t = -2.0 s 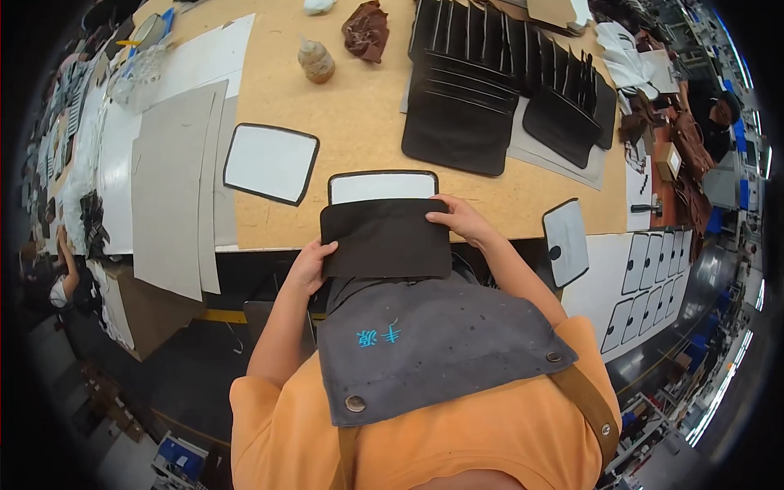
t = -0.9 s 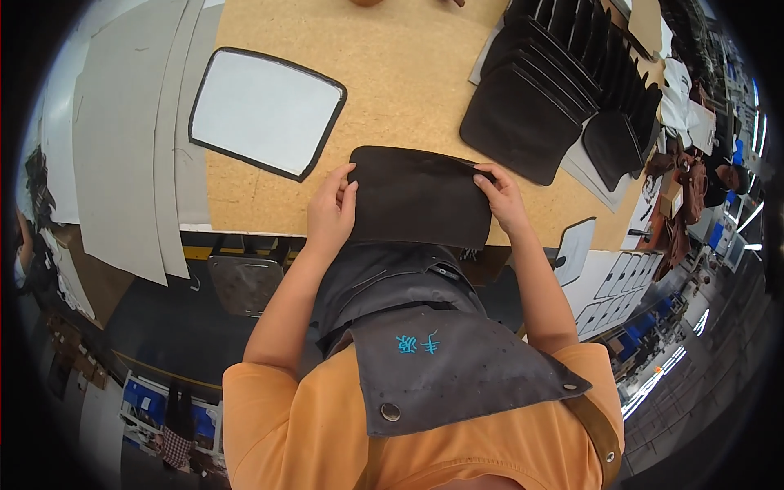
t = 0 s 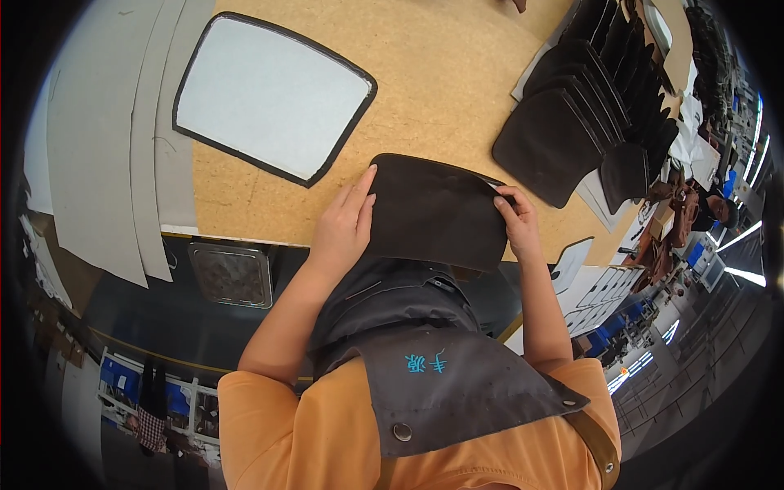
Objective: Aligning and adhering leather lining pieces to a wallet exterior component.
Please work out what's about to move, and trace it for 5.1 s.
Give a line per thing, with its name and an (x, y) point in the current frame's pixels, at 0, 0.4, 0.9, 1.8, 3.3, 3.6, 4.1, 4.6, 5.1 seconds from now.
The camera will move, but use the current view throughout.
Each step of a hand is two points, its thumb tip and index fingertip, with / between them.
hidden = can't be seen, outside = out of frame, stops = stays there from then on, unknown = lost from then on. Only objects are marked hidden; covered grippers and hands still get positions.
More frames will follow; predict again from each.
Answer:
left hand: (372, 199)/(375, 166) (362, 205)/(366, 170) (368, 196)/(382, 167) (408, 211)/(427, 178) (438, 207)/(465, 182) (447, 215)/(474, 188) (449, 211)/(475, 190) (450, 206)/(472, 189) (443, 205)/(476, 192)
right hand: (496, 198)/(493, 191) (493, 201)/(490, 196) (489, 201)/(486, 196) (481, 198)/(478, 193) (479, 196)/(474, 205) (478, 195)/(476, 206) (486, 189)/(476, 202) (476, 210)/(470, 230) (464, 215)/(460, 230)

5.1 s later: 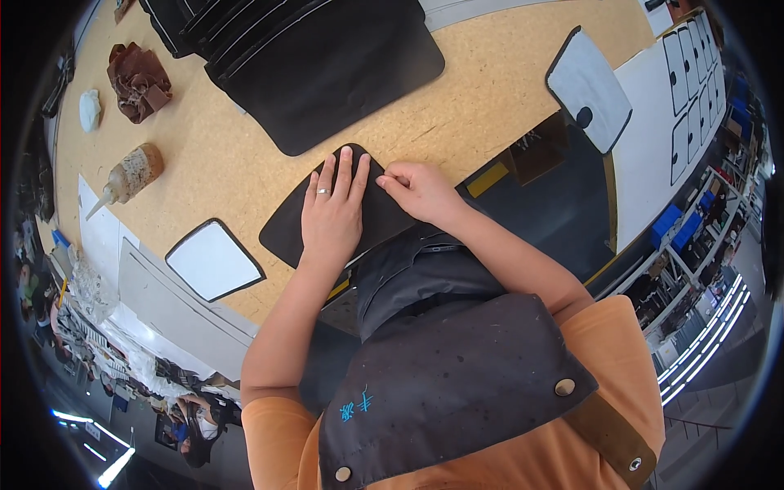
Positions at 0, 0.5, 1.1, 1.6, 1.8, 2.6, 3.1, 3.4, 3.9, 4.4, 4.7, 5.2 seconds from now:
black leather lining piece: (337, 211) (337, 214) (365, 186) (348, 203) (352, 206) (347, 218) (337, 211) (327, 268) (301, 370) (324, 373) (319, 340) (359, 237)
white-backed leather panel with black border: hidden hidden hidden hidden hidden hidden hidden hidden (296, 367) (318, 347) (296, 292) (313, 214)
left hand: (352, 196)/(363, 156) (379, 186)/(372, 151) (304, 266)/(279, 251) (313, 247)/(291, 230) (322, 231)/(290, 211) (391, 191)/(371, 154) (338, 189)/(322, 161) (295, 250)/(276, 231) (291, 372)/(280, 396) (285, 370)/(263, 364) (268, 340)/(262, 328) (326, 238)/(304, 237)
right hand: (379, 181)/(397, 191) (390, 171)/(401, 182) (412, 147)/(422, 161) (413, 148)/(423, 160) (414, 154)/(424, 168) (406, 172)/(416, 187) (395, 178)/(407, 190) (366, 241)/(388, 236) (358, 356)/(356, 371) (317, 364)/(315, 365) (317, 331)/(314, 318) (347, 208)/(344, 206)

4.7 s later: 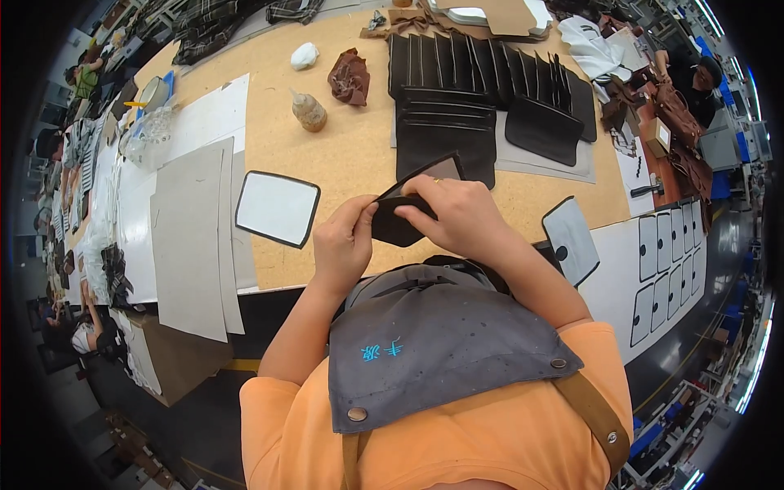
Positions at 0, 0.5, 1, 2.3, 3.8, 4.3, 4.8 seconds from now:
black leather lining piece: (399, 223) (399, 257) (411, 250) (371, 263) (372, 249) (402, 249) (424, 254)
white-backed leather panel with black border: (431, 176) (385, 225) (387, 217) (373, 228) (361, 217) (394, 211) (376, 240)
left hand: (371, 204)/(372, 199) (381, 241)/(372, 229) (398, 258)/(395, 260) (404, 262)/(412, 254) (380, 243)/(378, 230) (427, 229)/(421, 220) (386, 250)/(385, 237)
right hand: (412, 209)/(422, 197) (403, 237)/(400, 236) (410, 211)/(414, 200) (405, 209)/(405, 197) (402, 246)/(408, 238) (441, 235)/(442, 236) (471, 241)/(480, 231)

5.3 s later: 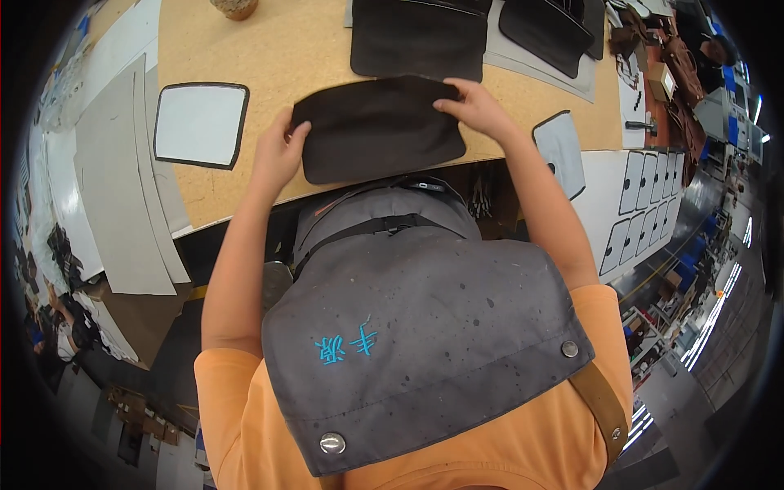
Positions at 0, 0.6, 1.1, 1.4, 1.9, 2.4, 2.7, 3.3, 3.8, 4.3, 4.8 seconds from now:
black leather lining piece: (380, 129) (378, 171) (372, 179) stops
left hand: (304, 126)/(297, 123) (316, 173)/(314, 169) (316, 179)/(314, 170) (317, 179)/(312, 176) (317, 180)/(316, 165) (317, 180)/(316, 162) (316, 181)/(316, 162) (308, 190)/(314, 165) (303, 191)/(315, 168) (304, 190)/(317, 161) (303, 186)/(321, 158)
right hand: (434, 105)/(432, 90) (412, 157)/(408, 134) (353, 160)/(355, 152) (349, 156)/(358, 154) (348, 157)/(359, 154) (348, 156)/(357, 154) (348, 156)/(356, 155) (346, 157)/(355, 157) (352, 163)/(361, 155) (349, 158)/(354, 152) (347, 152)/(352, 149)

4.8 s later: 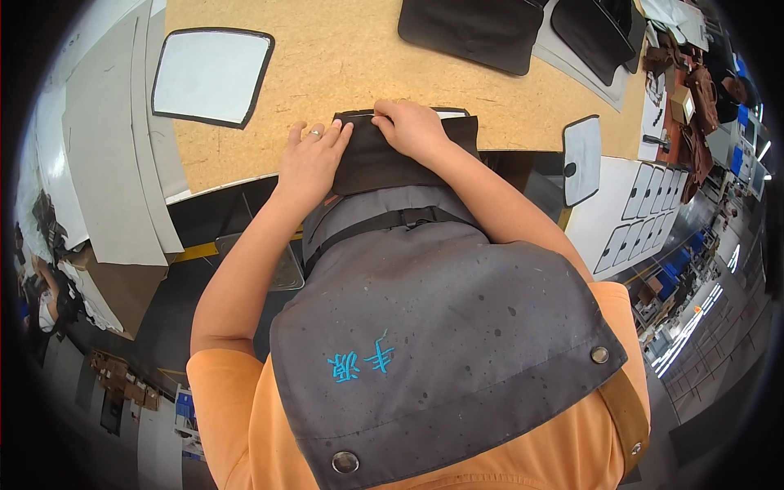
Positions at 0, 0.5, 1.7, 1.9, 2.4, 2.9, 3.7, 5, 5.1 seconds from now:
left hand: (323, 151)/(346, 123) (357, 162)/(360, 130) (365, 156)/(375, 123) (378, 155)/(383, 123) (391, 158)/(400, 127) (405, 158)/(415, 125) (426, 155)/(441, 130) stops
right hand: (375, 120)/(380, 117) (373, 121)/(375, 118) (418, 122)/(422, 117) (418, 120)/(420, 118) (448, 132)/(460, 129) (449, 131)/(453, 135) (458, 125)/(458, 128) (450, 124)/(453, 128) (450, 124)/(453, 128)

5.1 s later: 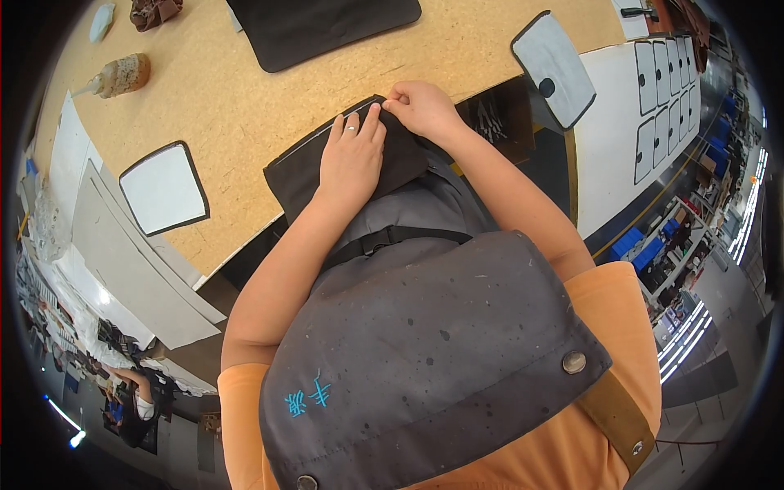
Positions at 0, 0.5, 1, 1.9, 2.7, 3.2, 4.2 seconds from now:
black leather lining piece: (347, 158) (346, 158) (346, 158) (346, 159) (337, 158) (316, 132) (310, 132)
left hand: (376, 146)/(376, 120) (371, 145)/(381, 113) (367, 149)/(381, 115) (342, 158)/(347, 124) (355, 96)/(355, 76) (323, 65)/(319, 58) (298, 60)/(294, 56)
right hand: (385, 107)/(393, 107) (404, 101)/(402, 96) (406, 115)/(386, 100) (400, 123)/(377, 105) (378, 123)/(389, 124) (341, 74)/(354, 71) (316, 64)/(323, 52)

